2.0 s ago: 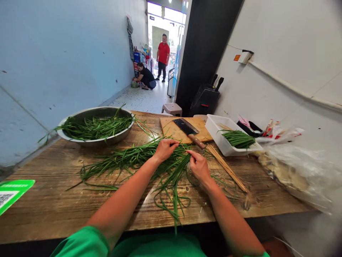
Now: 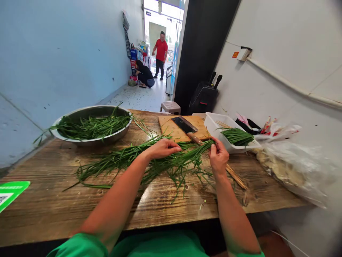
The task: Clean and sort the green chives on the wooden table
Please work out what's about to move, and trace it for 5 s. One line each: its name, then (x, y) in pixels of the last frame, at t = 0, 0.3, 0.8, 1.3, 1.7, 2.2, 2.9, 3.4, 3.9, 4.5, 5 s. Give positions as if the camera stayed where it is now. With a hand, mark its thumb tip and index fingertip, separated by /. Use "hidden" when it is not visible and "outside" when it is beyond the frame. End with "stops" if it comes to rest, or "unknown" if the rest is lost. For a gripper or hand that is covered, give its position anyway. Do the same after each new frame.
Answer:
bunch of green chives: (190, 157) (194, 155) (201, 151) (185, 169) (183, 171) (180, 170) (181, 166) (179, 165) (178, 166) (178, 171) (180, 168)
single chive stalk: hidden hidden hidden hidden hidden (177, 138) (163, 124) (176, 138) (177, 138) hidden hidden
left hand: (179, 151)/(179, 152) (180, 157)/(177, 161) (173, 149)/(173, 148) (172, 152)/(173, 153) (174, 151)/(175, 150) (175, 141)/(175, 141) (169, 124)/(166, 119) (180, 140)/(179, 137) (179, 140)/(178, 138) (188, 149)/(190, 148) (174, 149)/(175, 148)
right hand: (213, 145)/(213, 137) (218, 144)/(218, 136) (227, 145)/(228, 136) (201, 149)/(198, 144) (199, 152)/(195, 146) (196, 151)/(192, 144) (198, 149)/(194, 141) (195, 151)/(190, 144) (194, 152)/(189, 144) (195, 152)/(192, 141) (197, 152)/(192, 145)

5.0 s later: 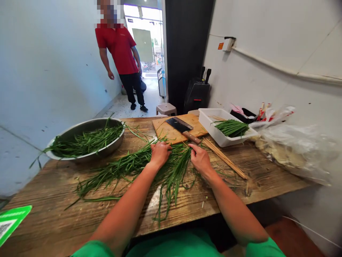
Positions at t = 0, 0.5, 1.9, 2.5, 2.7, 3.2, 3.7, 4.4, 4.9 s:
bunch of green chives: (178, 170) (176, 171) (174, 172) (174, 170) (175, 172) (183, 162) (183, 163) (178, 166) (178, 167)
left hand: (170, 152)/(172, 150) (172, 144)/(172, 144) (173, 142)/(173, 141) (178, 147)/(179, 145) (179, 150)/(181, 149) (172, 150)/(172, 150) (173, 144)/(176, 143) (173, 141)/(175, 142) (175, 143)/(177, 144)
right hand: (193, 151)/(187, 145) (190, 152)/(183, 146) (189, 153)/(182, 147) (189, 153)/(183, 145) (190, 153)/(183, 146) (202, 145)/(196, 138) (199, 146)/(193, 140) (192, 151)/(185, 146) (192, 151)/(185, 146)

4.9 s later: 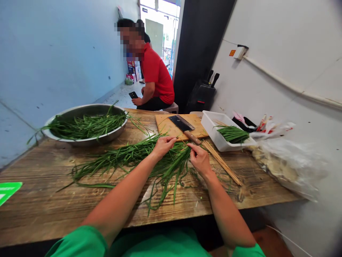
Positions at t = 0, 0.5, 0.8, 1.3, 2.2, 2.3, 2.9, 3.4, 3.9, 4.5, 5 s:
bunch of green chives: (177, 163) (177, 163) (177, 163) (175, 164) (213, 154) (209, 157) (182, 168) (180, 170) (179, 172) (179, 172) (207, 147)
left hand: (177, 139)/(179, 141) (177, 139)/(178, 142) (177, 140)/(179, 141) (181, 147)/(184, 145) (174, 148)/(173, 149) (174, 148)/(173, 150) (175, 149)/(176, 150) (174, 144)/(175, 144) (176, 143)/(176, 144) (184, 152)/(186, 151) (165, 143)/(165, 144)
right hand: (193, 151)/(186, 145) (192, 151)/(186, 145) (192, 151)/(186, 145) (192, 151)/(186, 143) (240, 145)/(240, 136) (234, 143)/(232, 135) (198, 151)/(190, 147) (194, 153)/(187, 149) (193, 153)/(186, 149) (193, 153)/(186, 146) (240, 145)/(242, 135)

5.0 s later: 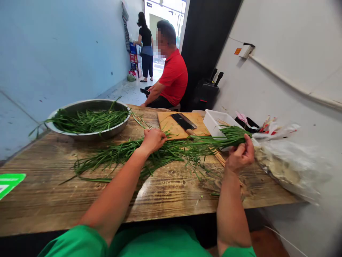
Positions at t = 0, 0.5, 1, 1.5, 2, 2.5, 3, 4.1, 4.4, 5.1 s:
bunch of green chives: (209, 146) (192, 165) (190, 166) (185, 169) (184, 170) (183, 169) (183, 169) (186, 165) (190, 163) (184, 168)
left hand: (167, 140)/(166, 141) (176, 157)/(177, 156) (176, 154)/(176, 155) (177, 142)/(178, 141) (178, 140)/(178, 138) (178, 140)/(179, 139) (178, 140)/(178, 139) (176, 146)/(177, 146) (179, 150)/(180, 148) (180, 142)/(181, 142)
right hand: (243, 145)/(245, 135) (209, 147)/(203, 141) (207, 147)/(201, 141) (197, 149)/(190, 142) (195, 149)/(189, 143) (195, 150)/(189, 143) (195, 150)/(188, 143) (202, 148)/(196, 141) (208, 146)/(202, 140) (199, 149)/(192, 143)

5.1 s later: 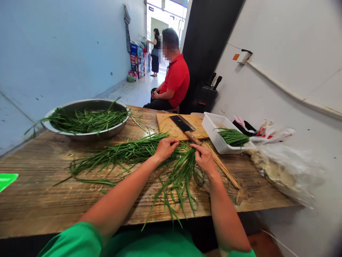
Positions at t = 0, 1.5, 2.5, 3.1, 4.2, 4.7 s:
bunch of green chives: (182, 170) (180, 171) (181, 171) (181, 171) (184, 167) (214, 161)
left hand: (178, 143)/(180, 143) (183, 149)/(185, 149) (178, 150)/(179, 150) (177, 143)/(177, 141) (177, 145)/(180, 144) (179, 154)/(179, 153)

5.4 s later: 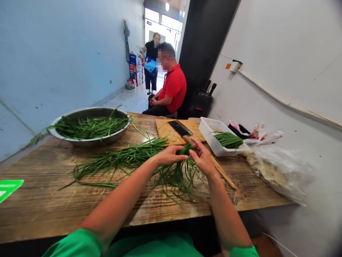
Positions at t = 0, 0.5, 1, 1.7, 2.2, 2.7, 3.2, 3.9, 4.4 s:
bunch of green chives: (178, 163) (160, 173) (168, 179) (164, 175) (166, 175) (165, 178) (162, 179) (154, 180) (153, 183)
left hand: (189, 158)/(191, 154) (161, 181)/(157, 184) (124, 174)/(125, 175) (160, 157)/(160, 158) (160, 156)/(163, 157) (158, 158)/(162, 157) (161, 152)/(164, 150) (159, 148)/(160, 148) (165, 148)/(167, 145)
right hand: (191, 152)/(191, 139) (181, 157)/(183, 157) (190, 166)/(195, 168) (184, 157)/(180, 154) (183, 157)/(180, 154) (183, 157)/(180, 155) (181, 159)/(179, 156) (172, 157)/(171, 154) (173, 159)/(171, 158)

